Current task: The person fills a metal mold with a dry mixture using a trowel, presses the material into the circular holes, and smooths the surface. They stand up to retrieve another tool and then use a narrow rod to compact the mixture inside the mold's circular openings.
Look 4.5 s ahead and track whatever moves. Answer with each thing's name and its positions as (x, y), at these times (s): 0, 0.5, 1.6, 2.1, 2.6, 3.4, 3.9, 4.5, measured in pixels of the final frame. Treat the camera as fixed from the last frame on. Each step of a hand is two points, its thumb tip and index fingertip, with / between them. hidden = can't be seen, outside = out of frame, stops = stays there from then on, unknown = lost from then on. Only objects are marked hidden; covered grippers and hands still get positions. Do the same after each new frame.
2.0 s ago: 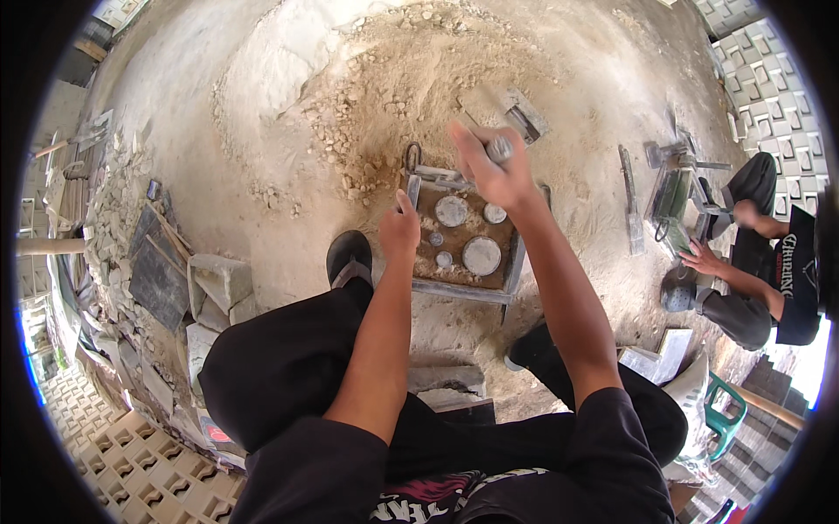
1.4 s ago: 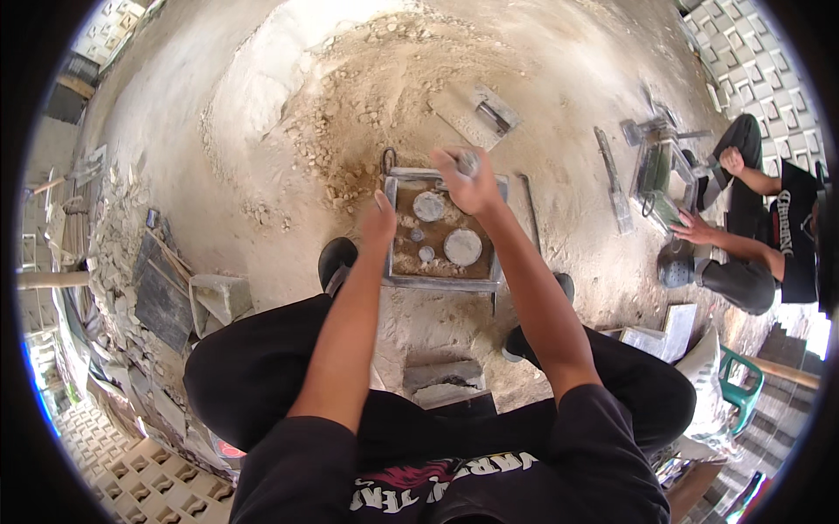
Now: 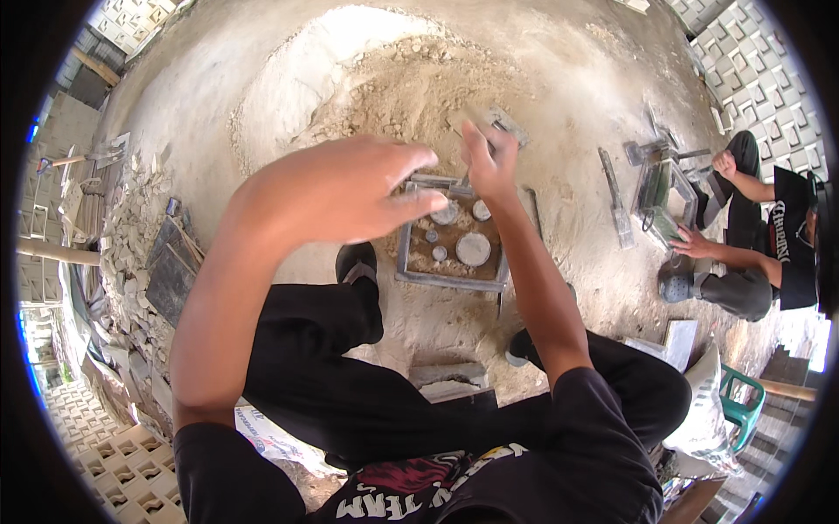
metal tamping rod with block head: (476, 166) (448, 171) (467, 178) (498, 180) (517, 186) (537, 184) (531, 185) (531, 207)
left hand: (440, 205)/(414, 166) (433, 203)/(408, 165) (422, 201)/(402, 169) (441, 207)/(423, 173) (452, 217)/(432, 183) (461, 220)/(442, 182) (457, 226)/(437, 194) (478, 240)/(455, 205)
right hand: (463, 131)/(474, 160) (442, 128)/(447, 158) (476, 131)/(479, 164) (515, 131)/(517, 165) (537, 141)/(534, 173) (531, 139)/(524, 172) (532, 134)/(525, 169) (537, 160)/(530, 198)

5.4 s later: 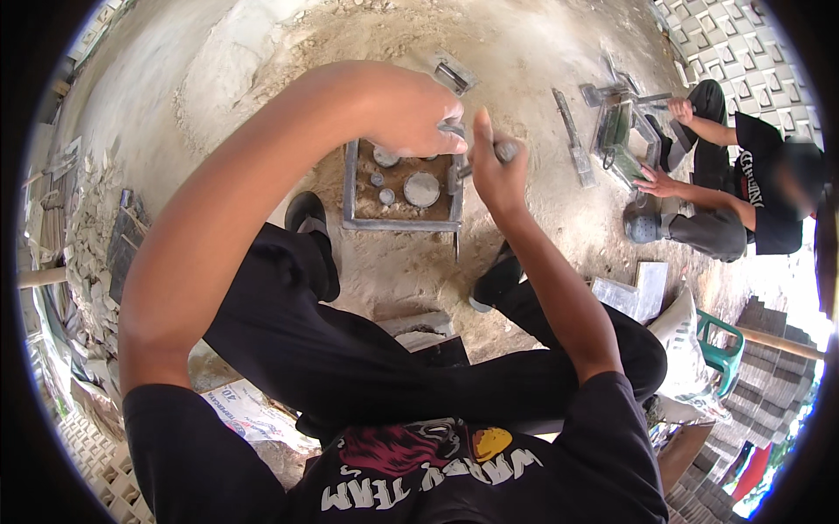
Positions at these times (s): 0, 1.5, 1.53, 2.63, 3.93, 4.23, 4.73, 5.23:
metal tamping rod with block head: (477, 165) (473, 206) (477, 204) (479, 204) (481, 170) (472, 164) (472, 144) (474, 123)
left hand: (456, 148)/(433, 121) (401, 203)/(397, 158) (402, 204)/(399, 159) (412, 205)/(406, 158) (453, 143)/(436, 115) (447, 141)/(427, 113) (405, 137)/(389, 104) (410, 136)/(389, 105)
right hand: (475, 124)/(469, 156) (480, 182)/(478, 225) (481, 183)/(479, 225) (481, 178)/(486, 217) (498, 147)/(500, 173) (477, 136)/(476, 161) (476, 105)/(475, 135) (483, 81)/(480, 108)

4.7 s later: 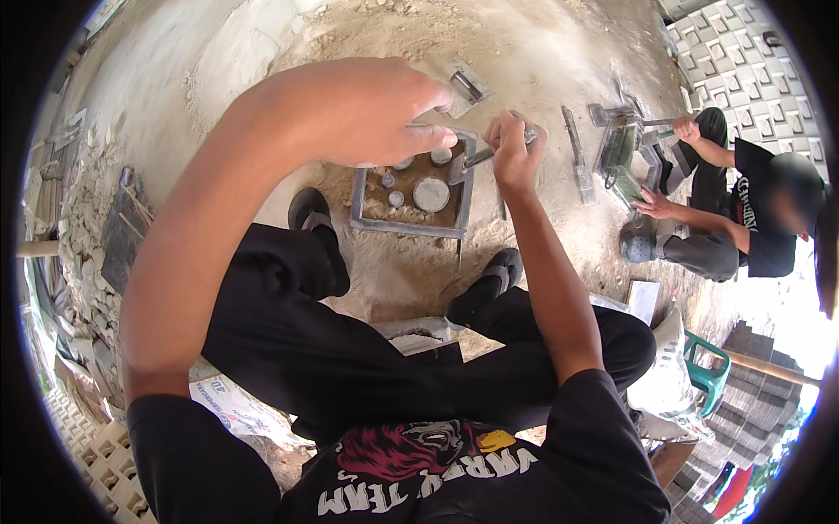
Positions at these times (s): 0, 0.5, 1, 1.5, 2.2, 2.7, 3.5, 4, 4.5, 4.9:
metal tamping rod with block head: (486, 155) (490, 134) (487, 124) (494, 123) (487, 125) (477, 123) (479, 131) (488, 149) (489, 176) (487, 203)
left hand: (435, 143)/(417, 109) (440, 142)/(417, 109) (435, 144)/(413, 112) (438, 148)/(415, 118) (440, 147)/(420, 118) (441, 153)/(417, 124) (441, 155)/(414, 122) (467, 155)/(446, 123) (495, 161)/(471, 132) (504, 143)/(479, 118)
right hand: (493, 117)/(490, 146) (501, 94)/(496, 120) (496, 76)/(496, 102) (514, 76)/(503, 99) (503, 78)/(503, 110) (492, 74)/(491, 102) (488, 83)/(489, 107) (495, 108)/(490, 131) (498, 147)/(489, 165) (482, 171)/(478, 198)

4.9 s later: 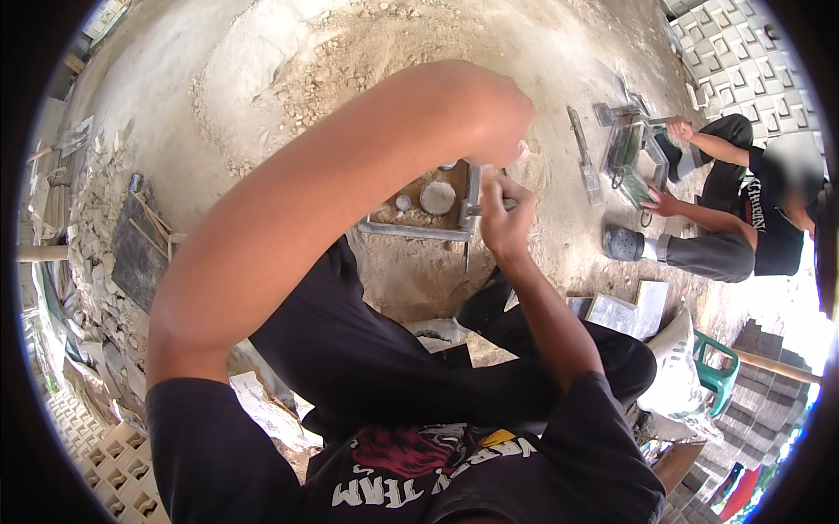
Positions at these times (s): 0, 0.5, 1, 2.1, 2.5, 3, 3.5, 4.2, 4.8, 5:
metal tamping rod with block head: (490, 207) (481, 220) (487, 215) (491, 210) (489, 188) (482, 173) (485, 157) (485, 130) (482, 132) (482, 157)
left hand: (504, 147)/(479, 123) (497, 146)/(472, 119) (502, 158)/(483, 121) (500, 159)/(479, 127) (487, 156)/(462, 125) (481, 155)/(455, 120) (481, 153)/(449, 115) (485, 153)/(455, 114) stops
right hand: (485, 175)/(481, 202) (486, 185)/(485, 222) (497, 185)/(493, 217) (495, 179)/(499, 212) (496, 154)/(497, 185) (483, 135)/(487, 166) (493, 114)/(495, 144) (487, 85)/(491, 115) (490, 99)/(494, 125) (496, 109)/(498, 139)

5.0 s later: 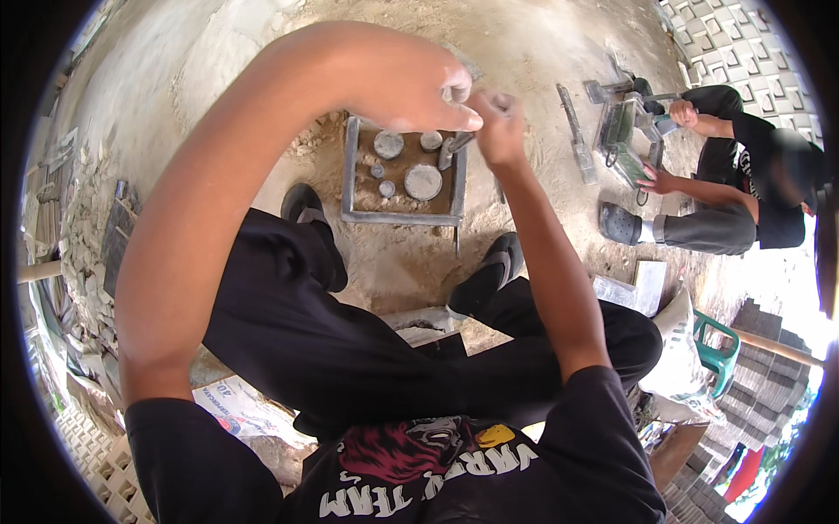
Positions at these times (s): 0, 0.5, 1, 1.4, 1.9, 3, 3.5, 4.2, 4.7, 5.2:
metal tamping rod with block head: (467, 135) (472, 153) (477, 166) (471, 153) (475, 173) (489, 130) (466, 133) (443, 140) (484, 109) (477, 102)
left hand: (470, 129)/(436, 89) (474, 133)/(437, 87) (483, 134)/(446, 94) (477, 131)/(444, 93) (484, 139)/(452, 110) (479, 135)/(449, 99) (484, 128)/(450, 95) (480, 129)/(449, 98) (475, 129)/(442, 89) (464, 126)/(434, 88)
right hand: (479, 84)/(483, 115) (478, 108)/(485, 137) (485, 130)/(492, 158) (486, 112)/(486, 140) (498, 133)/(500, 164) (494, 79)/(496, 110) (489, 68)/(490, 96) (467, 57)/(471, 84) (492, 71)/(497, 96) (484, 56)/(488, 87)

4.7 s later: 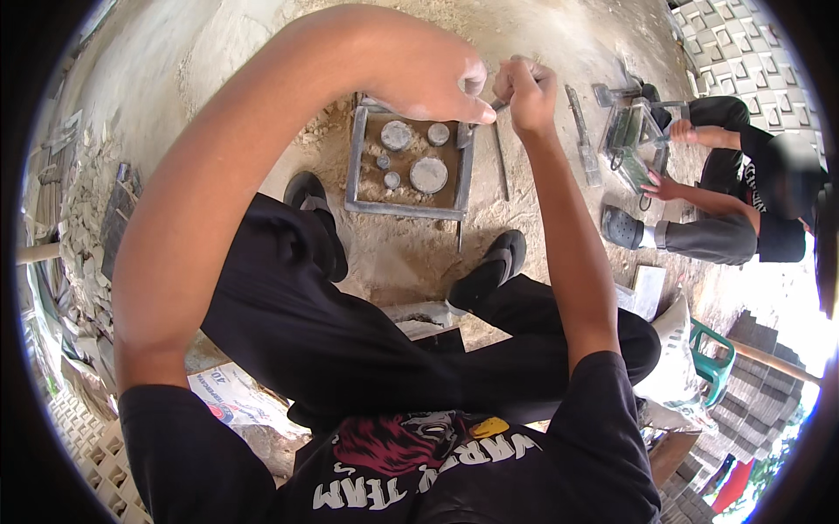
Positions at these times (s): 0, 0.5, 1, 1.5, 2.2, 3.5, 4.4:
metal tamping rod with block head: (497, 105) (490, 97) (475, 100) (485, 126) (485, 127) (426, 125) (425, 132)
left hand: (491, 121)/(458, 81) (479, 118)/(449, 79) (480, 117)/(448, 79) (477, 115)/(446, 76) (480, 121)/(449, 87) (376, 22)/(344, 11) (376, 60)/(354, 42)
right hand: (506, 67)/(510, 93) (500, 52)/(501, 83) (483, 52)/(487, 79) (506, 71)/(493, 100) (506, 73)/(492, 114) (403, 103)/(424, 126) (407, 113)/(408, 97)

